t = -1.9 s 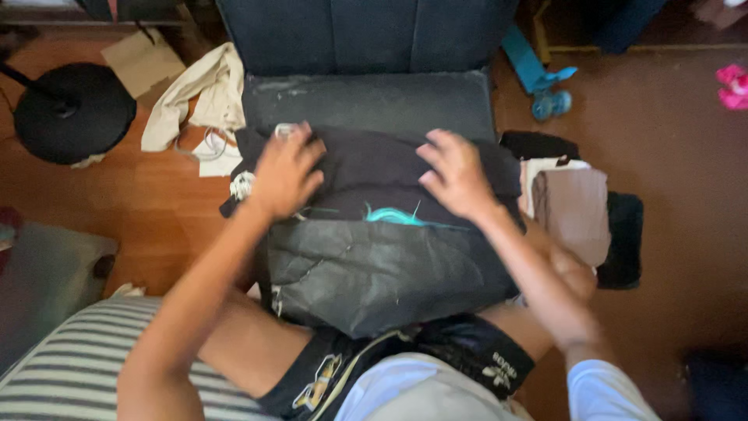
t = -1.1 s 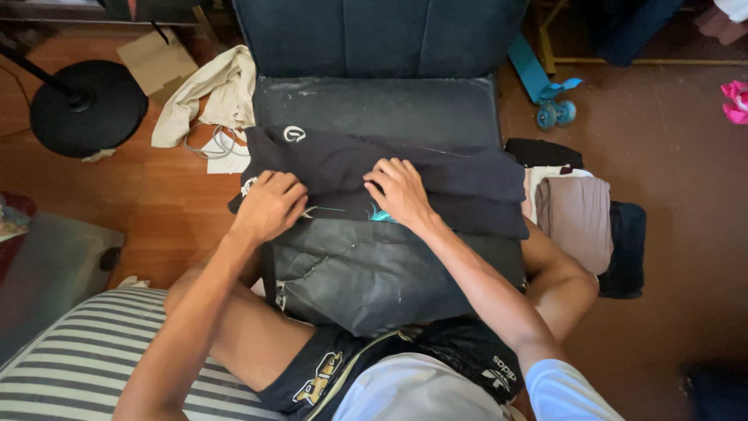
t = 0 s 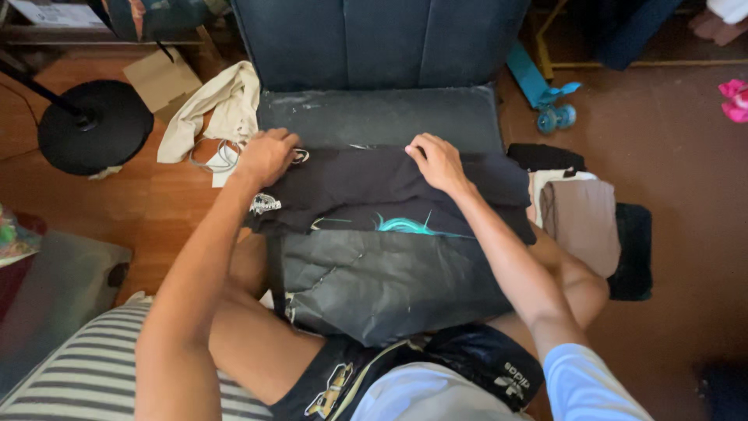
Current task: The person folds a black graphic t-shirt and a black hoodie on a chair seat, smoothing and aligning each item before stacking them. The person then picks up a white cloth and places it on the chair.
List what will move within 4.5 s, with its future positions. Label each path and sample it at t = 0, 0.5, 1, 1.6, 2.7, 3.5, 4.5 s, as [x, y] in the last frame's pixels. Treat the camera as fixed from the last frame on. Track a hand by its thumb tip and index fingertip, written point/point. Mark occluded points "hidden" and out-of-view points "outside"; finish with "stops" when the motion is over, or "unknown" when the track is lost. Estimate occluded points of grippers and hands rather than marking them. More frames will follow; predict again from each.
black graphic t-shirt: [383, 191] [379, 185] [380, 183] [377, 190] [372, 179] [380, 183] [373, 177]
left hand: [298, 154]/[296, 144] [276, 149]/[270, 131] [299, 205]/[303, 161] [267, 233]/[269, 217] [276, 224]/[271, 203] [254, 140]/[247, 138] [289, 167]/[280, 134]
right hand: [408, 148]/[413, 149] [420, 151]/[424, 142] [473, 189]/[473, 161] [409, 222]/[399, 208] [297, 205]/[292, 198] [323, 145]/[331, 142] [438, 172]/[457, 143]

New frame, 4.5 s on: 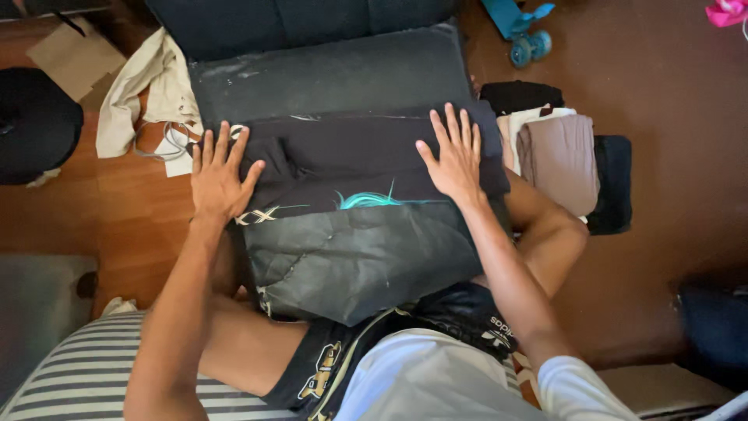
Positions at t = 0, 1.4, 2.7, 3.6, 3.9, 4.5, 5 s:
black graphic t-shirt: [353, 159] [348, 158] [353, 167] [332, 112] [355, 151] [344, 163] [343, 161]
left hand: [262, 163]/[245, 127] [219, 155]/[187, 133] [240, 180]/[236, 131] [186, 155]/[173, 151] [240, 196]/[241, 191] [267, 174]/[252, 145] [185, 172]/[172, 172]
right hand: [421, 143]/[437, 109] [292, 147]/[304, 139] [445, 128]/[441, 94] [498, 122]/[504, 110] [492, 179]/[487, 167] [429, 160]/[431, 133] [426, 154]/[435, 123]

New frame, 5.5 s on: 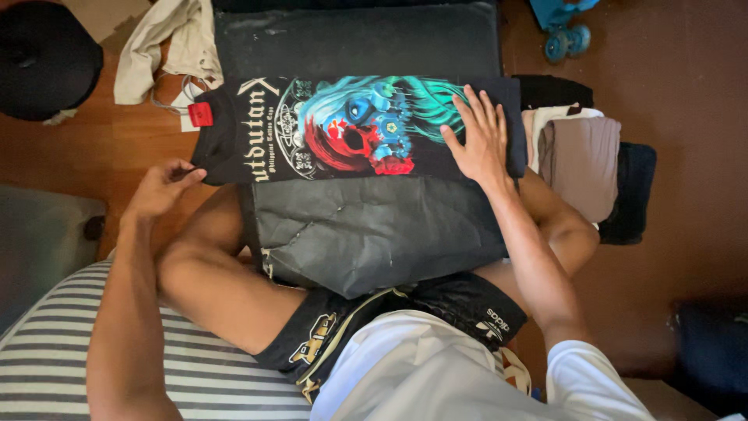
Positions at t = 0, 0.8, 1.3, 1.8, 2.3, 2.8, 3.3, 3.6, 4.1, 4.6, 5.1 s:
black graphic t-shirt: [356, 129] [336, 114] [342, 115] [338, 106] [336, 105] [335, 98] [314, 91] [309, 93] [326, 105] [335, 109] [339, 116]
left hand: [205, 175]/[199, 174] [178, 104]/[166, 82] [195, 74]/[192, 75] [167, 62]/[177, 65] [171, 45]/[180, 50] [167, 34]/[173, 41] [242, 81]/[215, 43] [238, 80]/[216, 44] [262, 97]/[260, 54] [251, 102]/[251, 62] [244, 113]/[248, 86]
right hand: [445, 127]/[457, 95] [254, 115]/[242, 82] [212, 73]/[217, 66] [175, 55]/[184, 54] [170, 33]/[179, 32] [185, 34]/[183, 29] outside [248, 100]/[244, 64] [369, 81]/[378, 30] [385, 87]/[387, 58] [433, 93]/[425, 65]

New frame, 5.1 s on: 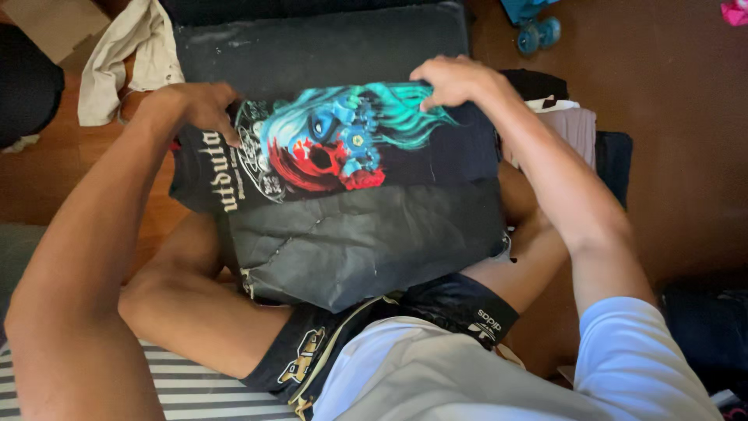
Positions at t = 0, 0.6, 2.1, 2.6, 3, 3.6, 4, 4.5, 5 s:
left hand: [236, 145]/[237, 115] [239, 162]/[238, 138] [273, 125]/[264, 99] [279, 132]/[275, 101] [259, 133]/[259, 96] [261, 143]/[261, 102] [261, 144]/[259, 104] [280, 155]/[275, 109] [293, 158]/[284, 114]
right hand: [426, 112]/[415, 85] [438, 101]/[432, 75] [440, 82]/[422, 58] [467, 76]/[464, 72] [476, 142]/[470, 137] [468, 94]/[478, 83] [458, 104]/[477, 93] [462, 115]/[474, 98] [494, 120]/[490, 98]

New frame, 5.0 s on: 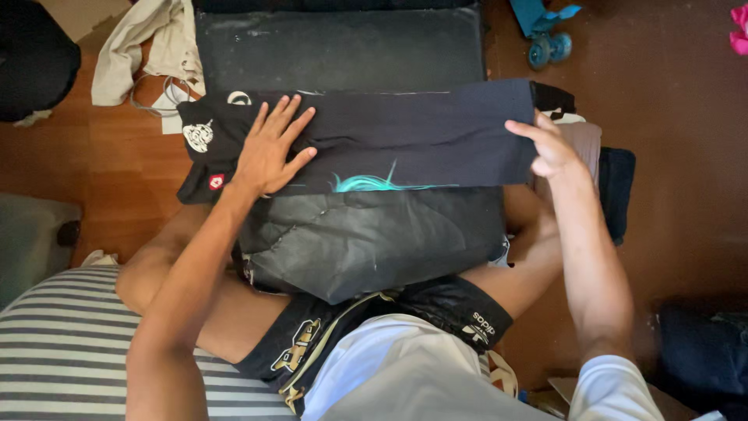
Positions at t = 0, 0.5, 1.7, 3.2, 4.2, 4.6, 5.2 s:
black graphic t-shirt: [356, 140] [402, 158] [295, 147] [295, 149] [350, 154] [347, 161] [351, 136]
left hand: [315, 151]/[310, 107] [399, 153]/[395, 110] [217, 130]/[211, 115] [316, 140]/[299, 98] [324, 126]/[310, 83] [303, 135]/[304, 98] [295, 170]/[304, 152]
right hand: [511, 127]/[509, 106] [545, 145]/[547, 94] [321, 165]/[323, 124] [317, 141]/[330, 98] [397, 147]/[419, 104] [411, 147]/[425, 116] [426, 186]/[420, 170]

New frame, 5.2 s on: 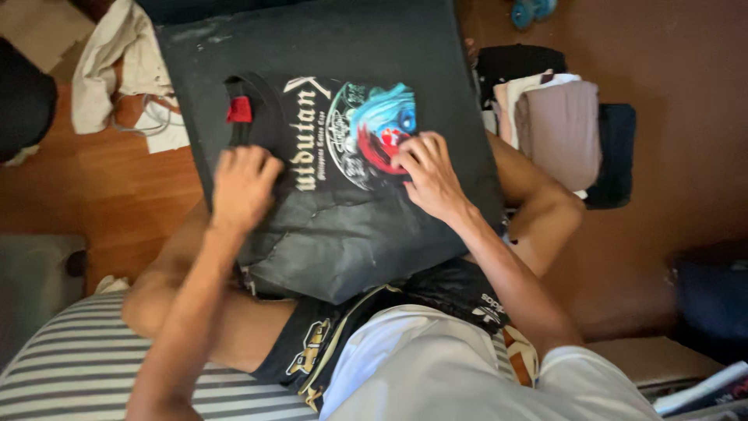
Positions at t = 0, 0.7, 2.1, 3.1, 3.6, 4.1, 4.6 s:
black graphic t-shirt: [321, 138] [331, 140] [336, 145] [327, 149] [326, 162] [324, 158] [329, 152]
left hand: [272, 180]/[277, 160] [326, 131]/[309, 87] [289, 94]/[282, 94] [319, 146]/[308, 123] [268, 197]/[253, 202] [264, 192]/[245, 198] [239, 112]/[214, 101]
right hand: [405, 178]/[395, 163] [369, 145]/[389, 104] [399, 100]/[401, 99] [348, 162]/[350, 124] [256, 107]/[244, 81] [228, 109]/[237, 102] [294, 47]/[315, 57]

